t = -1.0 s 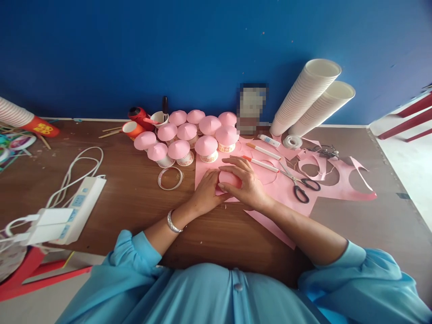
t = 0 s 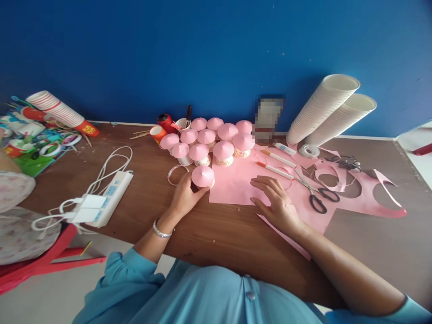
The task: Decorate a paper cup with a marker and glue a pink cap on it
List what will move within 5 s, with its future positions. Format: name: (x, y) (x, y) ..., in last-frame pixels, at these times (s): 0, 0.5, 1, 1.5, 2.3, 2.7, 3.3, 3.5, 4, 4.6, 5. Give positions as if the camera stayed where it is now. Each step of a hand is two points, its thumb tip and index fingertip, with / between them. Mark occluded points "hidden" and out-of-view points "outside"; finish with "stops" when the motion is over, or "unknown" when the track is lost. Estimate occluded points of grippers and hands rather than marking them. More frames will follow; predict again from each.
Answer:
paper cup with pink cap: (203, 178) (206, 173) (208, 167) (209, 166) (195, 169) (194, 167) (192, 168) stops
left hand: (208, 185)/(200, 173) (212, 180)/(204, 168) (212, 175)/(202, 165) (213, 175)/(203, 165) (203, 178)/(193, 169) (196, 178)/(186, 171) (191, 180)/(182, 169) (187, 186)/(178, 170) (188, 193)/(188, 190) (189, 186)/(184, 183) (191, 189)/(188, 189)
right hand: (253, 196)/(248, 183) (253, 204)/(245, 195) (250, 204)/(244, 196) (250, 203)/(244, 197) (251, 205)/(244, 200) stops

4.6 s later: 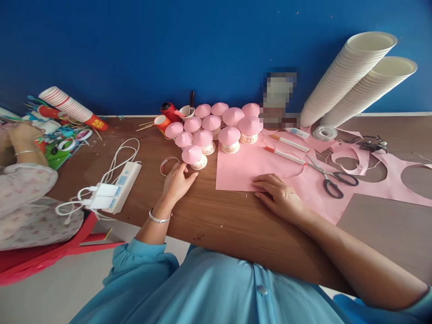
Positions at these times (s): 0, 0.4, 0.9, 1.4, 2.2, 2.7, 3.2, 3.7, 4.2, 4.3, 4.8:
white marker with red end: (286, 155) (286, 155) (286, 155) (286, 155) (286, 155) (286, 155) (286, 155) (286, 155) (275, 165) (270, 160) (260, 160)
black-handled scissors: (331, 177) (331, 177) (331, 177) (331, 177) (331, 177) (331, 177) (331, 177) (331, 177) (331, 177) (305, 176) (315, 170)
pink paper sheet with curved cutout: (313, 193) (313, 193) (313, 193) (313, 193) (313, 193) (313, 193) (313, 193) (306, 211) (291, 202) (302, 195) (302, 195)
left hand: (195, 174)/(190, 171) (197, 177)/(194, 177) (207, 175)/(196, 162) (196, 171)/(188, 163) (198, 167)/(189, 161) (192, 173)/(182, 167) (254, 198)/(256, 165) (258, 190)/(264, 168) (265, 163)/(264, 167) (260, 162)/(259, 163) (251, 162)/(253, 163)
right hand: (258, 191)/(251, 187) (259, 192)/(251, 188) (258, 192)/(251, 187) (258, 192)/(251, 187) (258, 192)/(251, 187) (257, 193)/(252, 186) (275, 186)/(274, 168) (268, 234)/(277, 205) (271, 197)/(270, 187) (284, 181)/(282, 173) (327, 171)/(316, 166)

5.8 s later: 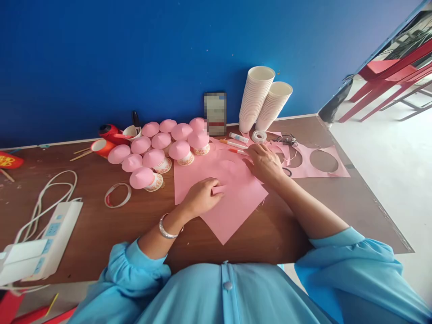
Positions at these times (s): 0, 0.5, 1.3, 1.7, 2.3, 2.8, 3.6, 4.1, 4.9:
thin tape ring: (118, 194) (118, 194) (118, 194) (118, 194) (118, 194) (118, 194) (117, 198) (187, 205) (201, 197)
pink paper sheet with curved cutout: (232, 196) (215, 184) (210, 187) (212, 186) (212, 188) (214, 187) (211, 190) stops
left hand: (220, 193)/(216, 193) (196, 173)/(199, 164) (187, 205)/(184, 185) (189, 201)/(191, 185) (194, 189)/(196, 174) (211, 215)/(212, 191) (119, 209)/(123, 205) (183, 220)/(187, 223) (187, 190)/(192, 185)
right hand: (246, 158)/(244, 154) (245, 171)/(238, 165) (232, 187)/(233, 172) (233, 205)/(236, 204) (235, 209)/(233, 213) (223, 192)/(218, 178) (218, 203)/(209, 189) (223, 203)/(218, 191) (212, 209)/(204, 184)

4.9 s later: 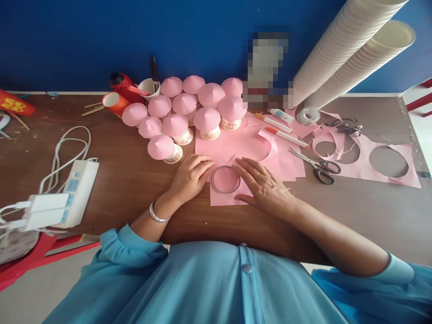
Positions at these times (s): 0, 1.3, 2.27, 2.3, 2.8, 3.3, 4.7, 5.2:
white marker with red end: (288, 137) (288, 137) (288, 137) (288, 137) (288, 137) (288, 137) (285, 137) (257, 191)
red marker cap: (271, 130) (271, 130) (271, 130) (271, 130) (271, 130) (271, 130) (269, 128) (228, 196)
left hand: (210, 169)/(217, 163) (209, 168)/(216, 164) (207, 167)/(215, 164) (207, 167)/(215, 164) (198, 162)/(207, 158) (208, 179)/(216, 170) (239, 209)/(242, 184) (235, 198)/(230, 193)
right hand: (236, 193)/(232, 165) (231, 196)/(226, 168) (254, 181)/(251, 153) (262, 175)/(260, 149) (266, 182)/(261, 169) (260, 186)/(255, 174) (295, 147)/(293, 145) (257, 195)/(253, 193)

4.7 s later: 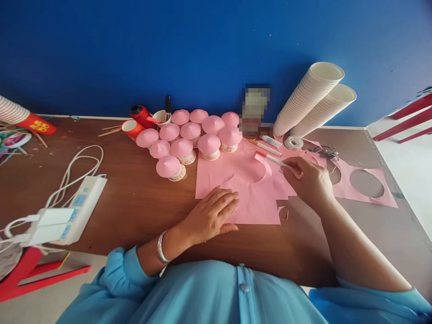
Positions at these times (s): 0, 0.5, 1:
white marker with red end: (275, 160) (253, 208) (261, 204)
red marker cap: (261, 153) (228, 211) (220, 216)
left hand: (237, 226)/(240, 201) (234, 214)/(229, 210) (220, 215)/(215, 215)
right hand: (285, 169)/(283, 167) (252, 210)/(250, 209) (272, 195)/(259, 198)

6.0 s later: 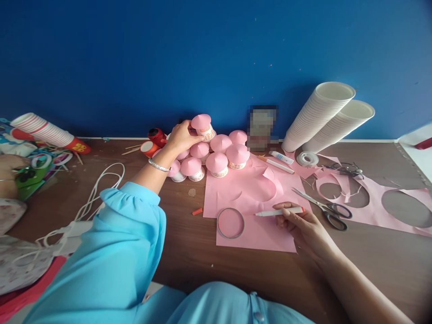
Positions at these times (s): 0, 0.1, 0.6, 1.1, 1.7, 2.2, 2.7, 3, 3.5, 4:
paper cup with pink cap: (192, 168) (192, 168) (192, 168) (192, 168) (196, 169) (188, 169) (229, 119) (235, 121) (236, 124) (239, 126)
left hand: (207, 138)/(199, 128) (202, 139)/(198, 128) (174, 171)/(169, 161) (188, 189)/(182, 180) (202, 177)/(192, 180) (195, 180)/(182, 185) (232, 133)/(222, 133) (239, 131)/(227, 132) (237, 132)/(228, 135) (236, 136)/(225, 127)

